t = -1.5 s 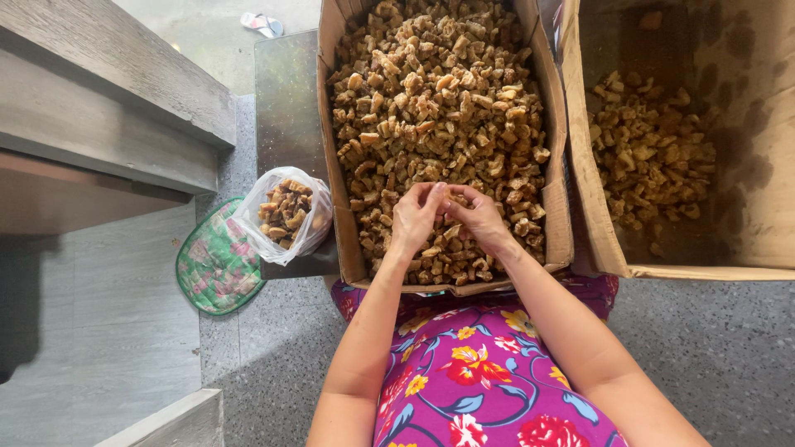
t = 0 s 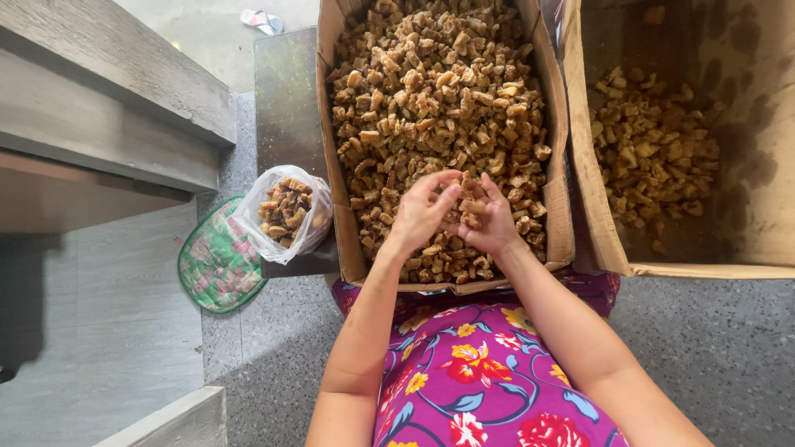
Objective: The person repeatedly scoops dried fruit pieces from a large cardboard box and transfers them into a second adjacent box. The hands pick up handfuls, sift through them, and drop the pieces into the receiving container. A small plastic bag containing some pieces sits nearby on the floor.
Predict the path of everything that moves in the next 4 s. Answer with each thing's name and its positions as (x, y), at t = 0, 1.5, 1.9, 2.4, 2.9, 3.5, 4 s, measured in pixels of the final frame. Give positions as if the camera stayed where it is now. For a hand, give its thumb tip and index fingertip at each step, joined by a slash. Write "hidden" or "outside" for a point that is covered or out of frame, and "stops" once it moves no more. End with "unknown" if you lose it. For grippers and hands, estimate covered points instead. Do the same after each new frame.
handful of dried fruit pieces: (471, 204) (435, 215) (459, 204) (472, 198) (472, 203) (478, 199) (469, 208)
left hand: (453, 188)/(453, 175) (427, 237)/(411, 203) (454, 216)/(454, 185) (427, 191)/(428, 167) (439, 181)/(441, 154) (461, 218)/(465, 194) (430, 185)/(437, 180)
right hand: (484, 177)/(461, 180) (448, 214)/(447, 199) (488, 177)/(461, 183) (500, 170)/(467, 169) (490, 176)/(459, 169) (495, 175)/(465, 169) (483, 183)/(463, 185)

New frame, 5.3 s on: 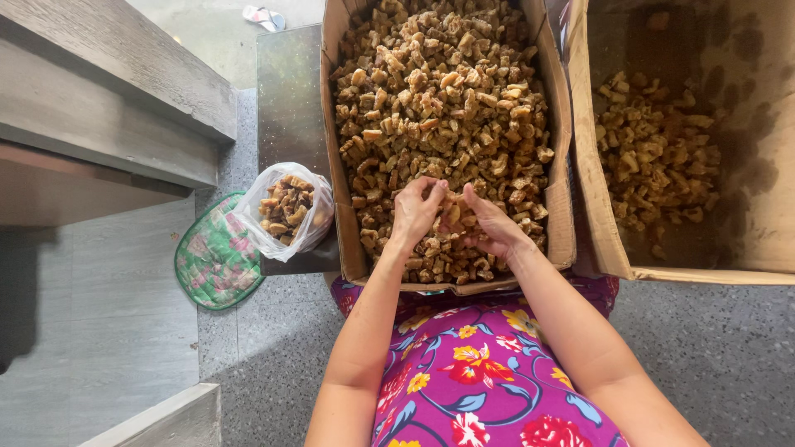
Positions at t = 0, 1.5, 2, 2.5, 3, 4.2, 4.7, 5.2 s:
handful of dried fruit pieces: (457, 219) (507, 186) (684, 167) hidden hidden hidden hidden hidden
handful of dried fruit pieces: hidden hidden hidden hidden (411, 195) (475, 206) (471, 202) (478, 201)
left hand: (444, 181)/(439, 183) (394, 180)/(395, 172) (464, 192)/(442, 149) (428, 217)/(415, 187) (388, 167)/(415, 169) (463, 212)/(469, 180) (426, 177)/(434, 161) (459, 174)/(464, 149)
right hand: (468, 187)/(448, 204) (511, 162)/(502, 158) (741, 124)/(772, 112) (483, 193)/(483, 175) (465, 206)/(467, 201) (503, 172)/(466, 175) (501, 172)/(463, 174) (506, 169)/(475, 172)

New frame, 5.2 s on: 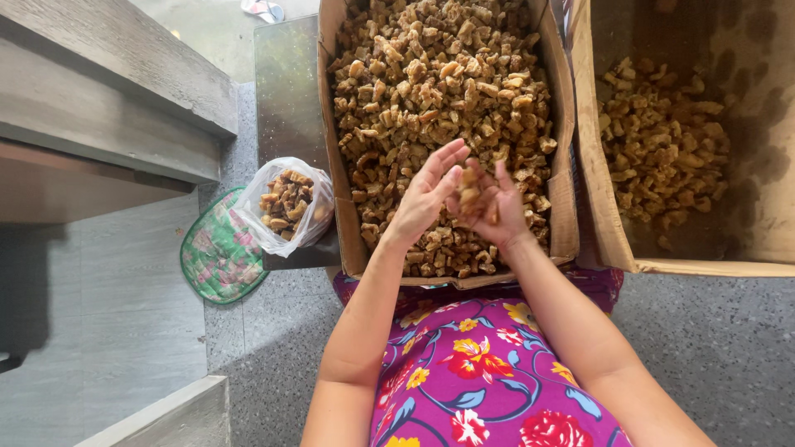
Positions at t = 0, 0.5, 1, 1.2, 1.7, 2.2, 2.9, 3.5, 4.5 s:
handful of dried fruit pieces: (475, 196) (526, 190) (474, 193) (476, 198) (507, 189) (500, 193) (480, 196) (487, 196) hidden
left hand: (454, 169)/(459, 143) (448, 216)/(449, 192) (448, 172)/(457, 166) (466, 169)/(472, 165) (439, 217)/(442, 202) (424, 210)/(427, 201) (446, 176)/(453, 149) (397, 178)/(393, 164) (415, 193)/(386, 166)
right hand: (503, 163)/(471, 166) (548, 166)/(534, 165) (512, 165)/(469, 168) (503, 156)/(458, 167) (518, 157)/(498, 156) (528, 162)/(500, 155) (508, 164)/(472, 162) (510, 158)/(481, 162) (517, 145)/(521, 123)

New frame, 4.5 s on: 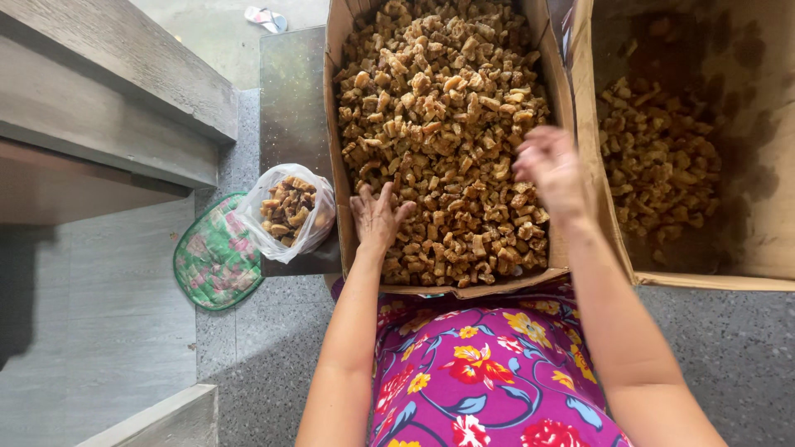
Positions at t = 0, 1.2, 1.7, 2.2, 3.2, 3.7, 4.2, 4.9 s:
handful of dried fruit pieces: hidden hidden (483, 187) (475, 184) (474, 181) (474, 188) (474, 207) (473, 205)
left hand: (419, 198)/(391, 171) (420, 205)/(405, 195) (422, 182)/(430, 180) (440, 185)/(437, 180) (445, 189)/(439, 181) (459, 200)/(457, 190) (453, 194)/(454, 194) (458, 198)/(447, 192)
right hand: (521, 154)/(525, 133) (451, 259)/(440, 226) (494, 183)/(476, 182) (513, 163)/(481, 165) (500, 169)/(478, 158) (493, 176)/(468, 166) (486, 178)/(462, 184) (478, 180)/(471, 174)

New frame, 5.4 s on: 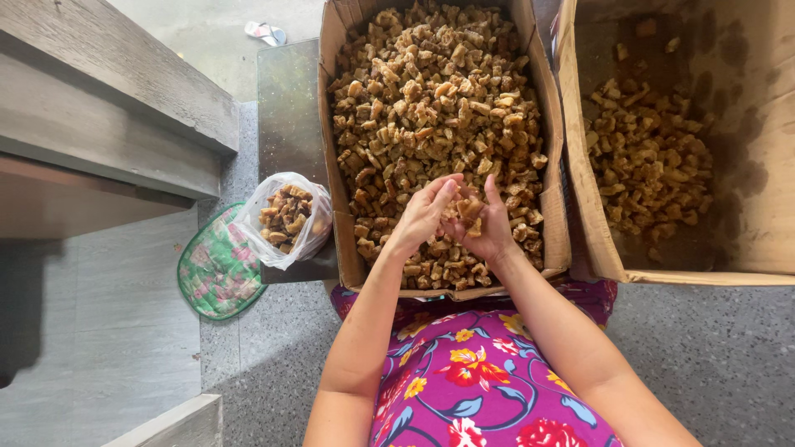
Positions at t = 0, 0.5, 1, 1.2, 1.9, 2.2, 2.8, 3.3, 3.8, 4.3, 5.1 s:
handful of dried fruit pieces: (467, 211) (467, 218) (470, 212) (469, 213) (467, 208) (465, 207) (694, 143) hidden hidden hidden hidden
handful of dried fruit pieces: hidden hidden hidden hidden hidden hidden hidden hidden hidden (481, 197) (453, 195)
left hand: (454, 183)/(463, 175) (452, 182)/(456, 170) (419, 183)/(419, 170) (419, 182)/(424, 173) (383, 173)/(400, 171) (396, 171)/(419, 165) (413, 247)/(380, 211) (427, 265)/(398, 230) (418, 256)/(404, 233) (421, 208)/(418, 195) (444, 199)/(443, 177)
right hand: (495, 175)/(455, 181) (488, 176)/(450, 182) (481, 181)/(457, 186) (477, 186)/(459, 180) (489, 176)/(453, 173) (490, 177)/(456, 178) (726, 72)/(730, 59) (481, 184)/(481, 173) (439, 258)/(427, 237) (488, 191)/(472, 182) (502, 170)/(459, 174)

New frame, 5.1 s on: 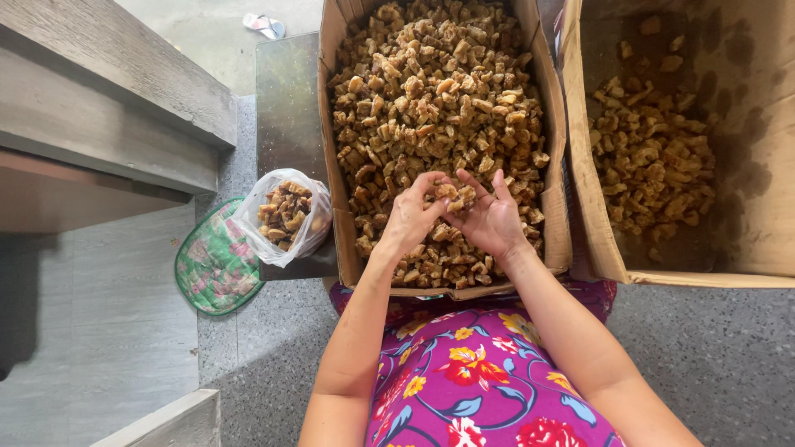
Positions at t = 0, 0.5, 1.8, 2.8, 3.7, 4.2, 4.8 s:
handful of dried fruit pieces: (456, 196) (469, 200) (449, 217) (472, 223) (468, 209) (483, 201) hidden
left hand: (447, 200)/(446, 178) (451, 213)/(454, 196) (432, 189)/(451, 189) (299, 151)/(321, 153) (461, 185)/(465, 171) (414, 180)/(416, 174) (465, 236)/(439, 182)
right hand: (505, 171)/(462, 175) (501, 171)/(461, 172) (472, 183)/(447, 195) (476, 183)/(460, 191) (495, 179)/(461, 184) (501, 167)/(477, 175) (661, 98)/(701, 79)

